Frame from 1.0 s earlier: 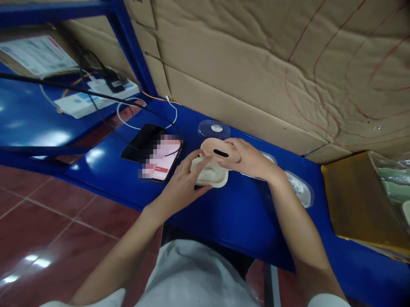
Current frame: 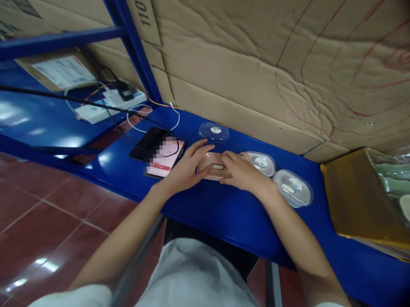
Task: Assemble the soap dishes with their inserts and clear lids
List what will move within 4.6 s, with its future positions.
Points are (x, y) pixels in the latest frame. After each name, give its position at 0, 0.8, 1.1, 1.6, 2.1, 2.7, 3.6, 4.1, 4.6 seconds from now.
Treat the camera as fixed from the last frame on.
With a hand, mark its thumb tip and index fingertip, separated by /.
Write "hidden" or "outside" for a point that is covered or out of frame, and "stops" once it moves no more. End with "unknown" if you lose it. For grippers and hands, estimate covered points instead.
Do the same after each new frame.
peach slotted soap dish insert: (215, 166) (220, 167) (221, 167) (220, 166) (218, 165) (219, 165) (226, 140) (215, 164) (215, 164)
clear lid with sticker: (213, 132) (225, 148) (224, 158) (221, 161) (219, 161) (220, 162) (225, 137) (215, 150) (224, 153)
clear lid with sticker: (260, 162) (260, 162) (260, 162) (260, 162) (260, 162) (260, 162) (257, 163) (256, 162) (255, 151)
left hand: (212, 166)/(215, 146) (225, 161)/(223, 141) (224, 170)/(225, 150) (219, 175)/(223, 151) (214, 175)/(216, 150) (214, 176)/(216, 155) (218, 147)/(221, 131) (214, 168)/(217, 149) (225, 163)/(221, 152)
right hand: (222, 180)/(215, 158) (242, 168)/(239, 144) (237, 174)/(230, 148) (231, 174)/(225, 152) (232, 173)/(223, 154) (233, 172)/(224, 156) (260, 176)/(251, 150) (255, 177)/(251, 152) (250, 160)/(251, 143)

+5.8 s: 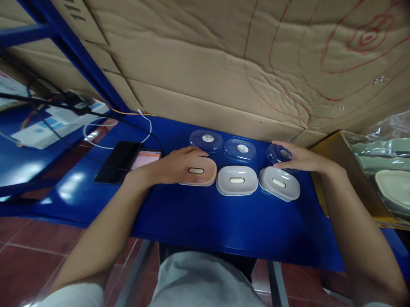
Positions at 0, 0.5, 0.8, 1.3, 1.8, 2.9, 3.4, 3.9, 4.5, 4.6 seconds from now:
peach slotted soap dish insert: (197, 171) (198, 174) (199, 176) (199, 178) (201, 152) (200, 161) stops
gray slotted soap dish insert: (237, 181) (237, 181) (237, 181) (236, 181) (235, 193) (236, 170) stops
gray slotted soap dish insert: (279, 183) (279, 183) (279, 183) (279, 183) (279, 183) (279, 183) (273, 183) (282, 177) (272, 170) (272, 170)
left hand: (203, 178)/(209, 157) (195, 190)/(207, 167) (196, 192)/(198, 179) (197, 194)/(198, 183) (198, 166)/(202, 151) (204, 188)/(213, 165) (207, 183)/(215, 166) stops
right hand: (274, 166)/(270, 143) (268, 159)/(266, 142) (266, 161)/(264, 141) (237, 191)/(230, 170) (242, 211)/(230, 195) (252, 187)/(249, 160) (274, 197)/(273, 183) (283, 191)/(281, 175) (273, 184)/(270, 172) (272, 183)/(270, 172)

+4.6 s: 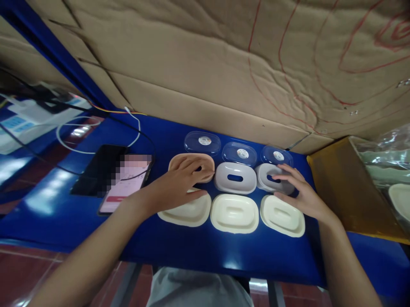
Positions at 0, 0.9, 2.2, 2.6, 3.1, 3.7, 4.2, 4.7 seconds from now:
peach slotted soap dish insert: (193, 168) (193, 168) (190, 181) (188, 205) (193, 211) (194, 200) (198, 196) (199, 194)
left hand: (203, 190)/(213, 175) (191, 166)/(184, 173) (186, 201)/(197, 164) (176, 227)/(192, 186) (182, 233)/(199, 195) (175, 215)/(197, 195) (196, 213)/(201, 205) (197, 215)/(203, 202)
right hand: (274, 192)/(271, 179) (285, 188)/(285, 192) (207, 209)/(206, 178) (209, 229)/(204, 201) (210, 236)/(208, 204) (204, 217)/(195, 206) (220, 212)/(205, 205) (219, 211)/(206, 204)

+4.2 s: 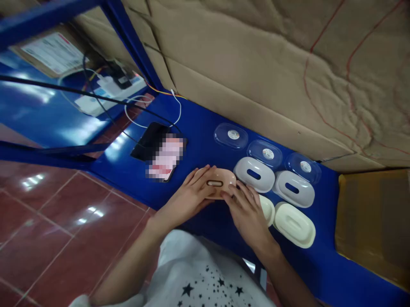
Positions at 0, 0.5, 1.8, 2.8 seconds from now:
clear lid with sticker: (231, 136) (231, 136) (219, 178) (219, 179)
left hand: (213, 197)/(218, 192) (213, 199)/(221, 190) (214, 194)/(221, 167) (214, 195)/(223, 175)
right hand: (233, 203)/(222, 193) (232, 202)/(223, 193) (235, 203)/(236, 184) (235, 202)/(233, 185)

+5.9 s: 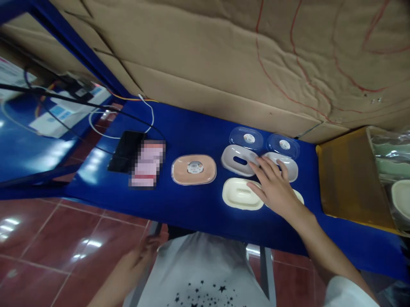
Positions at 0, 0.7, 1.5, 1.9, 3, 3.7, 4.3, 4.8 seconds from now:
gray slotted soap dish insert: (240, 160) (244, 160) (240, 188) (237, 190) (239, 189) (240, 184) stops
right hand: (249, 183)/(247, 162) (247, 177)/(249, 152) (242, 206)/(244, 181) (240, 207)/(239, 186) (245, 207)/(243, 184) (247, 203)/(247, 180) (248, 202)/(247, 180) (247, 202)/(241, 185)

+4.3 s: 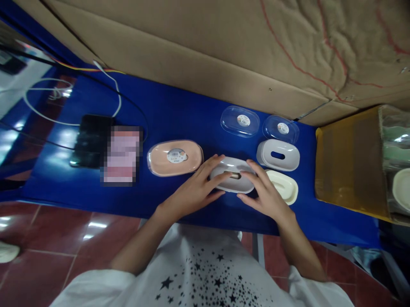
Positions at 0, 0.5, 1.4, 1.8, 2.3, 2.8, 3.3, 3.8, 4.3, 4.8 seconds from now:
gray slotted soap dish insert: (233, 175) (233, 175) (231, 178) (230, 178) (231, 174) (230, 174) (229, 175) (232, 165) (227, 134) (227, 134)
clear lid with sticker: (240, 121) (240, 121) (240, 122) (244, 144) (231, 172) (230, 172) (230, 173) (234, 164) (229, 131) (229, 131)
cream soap dish base: (283, 187) (283, 187) (283, 187) (283, 187) (283, 187) (283, 187) (283, 187) (283, 187) (283, 187) (275, 184)
left hand: (222, 189)/(232, 174) (219, 189)/(228, 182) (224, 195)/(227, 185) (220, 190)/(223, 174) (222, 187)/(221, 166) (221, 188)/(224, 168) (219, 188)/(223, 169) (190, 188)/(194, 172) (205, 168)/(209, 149) (251, 204)/(262, 191)
right hand: (241, 193)/(240, 171) (240, 192)/(233, 175) (244, 141)/(243, 118) (246, 162)/(249, 135) (238, 189)/(236, 166) (236, 189)/(235, 166) (235, 190)/(234, 168) (238, 181)/(237, 159) (249, 152)/(254, 124) (279, 196)/(284, 184)

